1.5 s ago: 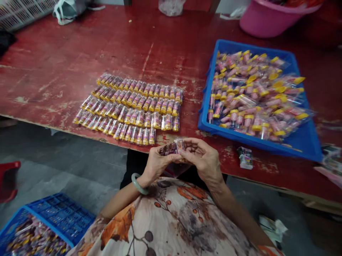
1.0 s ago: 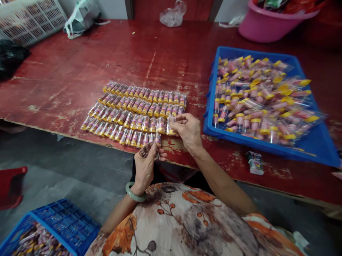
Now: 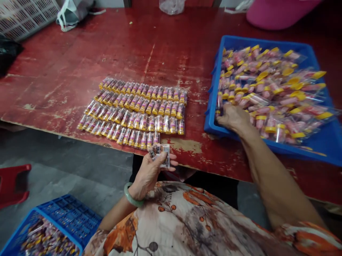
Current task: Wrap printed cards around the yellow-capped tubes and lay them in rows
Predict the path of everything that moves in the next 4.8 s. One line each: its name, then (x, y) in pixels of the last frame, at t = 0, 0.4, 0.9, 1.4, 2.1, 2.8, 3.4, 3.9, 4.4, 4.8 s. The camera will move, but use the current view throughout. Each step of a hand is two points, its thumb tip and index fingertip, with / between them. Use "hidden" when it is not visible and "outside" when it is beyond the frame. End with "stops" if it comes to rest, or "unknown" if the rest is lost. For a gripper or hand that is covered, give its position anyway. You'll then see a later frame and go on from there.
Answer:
stack of printed cards: (160, 154) (165, 151) (169, 151) (166, 148) (165, 148) (165, 151) (172, 156) (174, 158) stops
yellow-capped tube: hidden (244, 107) (192, 151) (199, 152) (196, 164) (184, 160) (189, 161) (190, 163) (190, 161) (188, 160)
left hand: (168, 152)/(171, 153) (175, 151)/(172, 148) (181, 152)/(179, 148) (177, 149)/(170, 142) (175, 146)/(172, 144) (180, 152)/(177, 147) (189, 159)/(184, 152) (190, 162)/(187, 157) (191, 161)/(188, 158) (189, 160)/(187, 159)

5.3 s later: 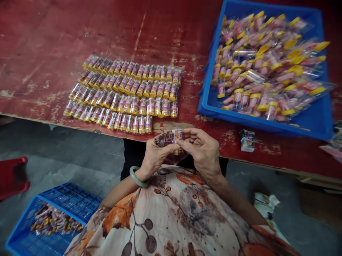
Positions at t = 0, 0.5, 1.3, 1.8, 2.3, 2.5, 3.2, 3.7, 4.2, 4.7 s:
stack of printed cards: (165, 139) (152, 133) (158, 131) (163, 128) (172, 124) (176, 124) (186, 129) (179, 129) (188, 137) (188, 140)
yellow-capped tube: (178, 141) (173, 107) stops
yellow-capped tube: hidden hidden (222, 88) (248, 83) (213, 141) (209, 154) (219, 155) (197, 138) (207, 137) (208, 138)
left hand: (182, 143)/(177, 141) (156, 126)/(163, 129) (166, 129)/(169, 132) (176, 127)/(171, 125) (182, 124)/(176, 127) (190, 125)/(184, 123) (197, 125)/(192, 123) (198, 129)/(191, 128) (207, 140)/(201, 139) (209, 145)/(202, 144)
right hand: (179, 143)/(183, 134) (171, 103)/(178, 100) (227, 88)/(225, 88) (228, 96)/(234, 94) (209, 144)/(211, 129) (209, 156)/(216, 149) (211, 158)/(228, 154) (193, 154)/(207, 145) (209, 150)/(220, 140) (214, 150)/(216, 146)

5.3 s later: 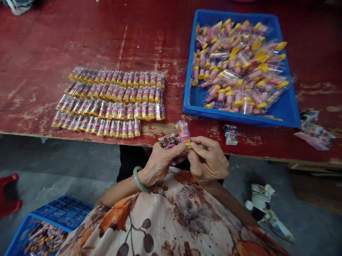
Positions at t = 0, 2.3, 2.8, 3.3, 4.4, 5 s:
stack of printed cards: (168, 142) (111, 129) (132, 124) (148, 121) (140, 129) (140, 132)
yellow-capped tube: (185, 135) (159, 113) stops
yellow-capped tube: hidden hidden hidden (213, 86) (170, 141) (164, 145)
left hand: (186, 144)/(183, 142) (117, 124)/(121, 121) (142, 122)/(143, 122) (160, 123)/(156, 121) (150, 126)/(149, 124) (147, 128)/(146, 127)
right hand: (191, 146)/(189, 145) (201, 74)/(205, 79) (203, 77)/(203, 78) (211, 81)/(214, 73) (175, 142)/(174, 136) (166, 153)/(170, 148)

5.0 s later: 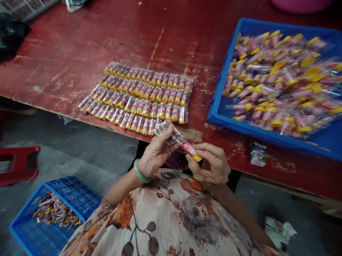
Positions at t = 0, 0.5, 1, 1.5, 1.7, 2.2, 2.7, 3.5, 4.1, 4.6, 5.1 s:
stack of printed cards: (164, 130) (164, 131) (164, 133) (164, 135) (164, 135) (163, 133) (157, 132) (147, 143) (145, 151) stops
yellow-capped tube: (188, 147) (188, 150) (184, 147) (184, 148) (183, 148) (184, 148) (178, 147) (164, 151) (158, 157) (157, 153) (156, 153)
left hand: (173, 127)/(171, 126) (173, 129)/(171, 130) (174, 130)/(172, 130) (172, 129)/(172, 131) (172, 130)/(172, 131) (171, 132)/(169, 131) (166, 131)/(165, 131) (161, 144)/(159, 141) (159, 157)/(158, 147) (160, 159)/(160, 150) (161, 158)/(161, 150)
right hand: (188, 156)/(197, 151) (189, 158)/(195, 156) (187, 160)/(188, 162) (183, 156)/(188, 154) (183, 156)/(189, 154) (184, 154)/(191, 152) (179, 154)/(184, 151) (164, 156)/(169, 152) (168, 161)/(162, 157) stops

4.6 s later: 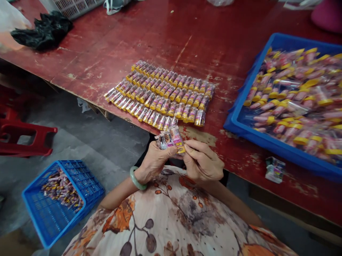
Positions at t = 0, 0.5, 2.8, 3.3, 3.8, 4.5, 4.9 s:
stack of printed cards: (164, 140) (164, 141) hidden (105, 91) (120, 111) (150, 123) (153, 123)
yellow-capped tube: (177, 140) (177, 141) hidden (115, 84) (109, 90) stops
yellow-capped tube: hidden hidden hidden hidden (213, 120) (171, 125) (183, 134)
right hand: (185, 152)/(181, 148) (185, 151)/(180, 147) (216, 129)/(215, 130) unknown

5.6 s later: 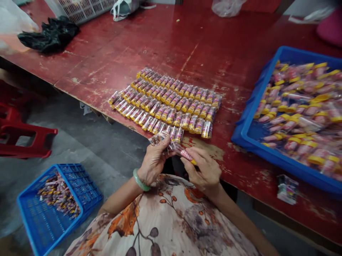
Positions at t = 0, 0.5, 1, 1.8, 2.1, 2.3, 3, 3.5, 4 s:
stack of printed cards: (160, 140) (159, 141) (170, 148) (167, 149) (167, 149) (166, 149) (169, 152) stops
yellow-capped tube: (184, 154) (176, 153) (184, 152) (181, 152) (182, 152) (181, 151) (184, 155) stops
left hand: (170, 137)/(170, 135) (170, 140)/(171, 138) (185, 151)/(183, 148) (182, 151)/(182, 149) (181, 151)/(182, 148) (180, 150)/(182, 148) (185, 154)/(187, 151) stops
right hand: (184, 160)/(184, 152) (185, 164)/(180, 152) (192, 161)/(190, 156) (190, 162)/(185, 159) (190, 162)/(184, 158) (189, 161)/(184, 157) (185, 165)/(189, 140) (184, 167)/(188, 145) (183, 165)/(186, 145)

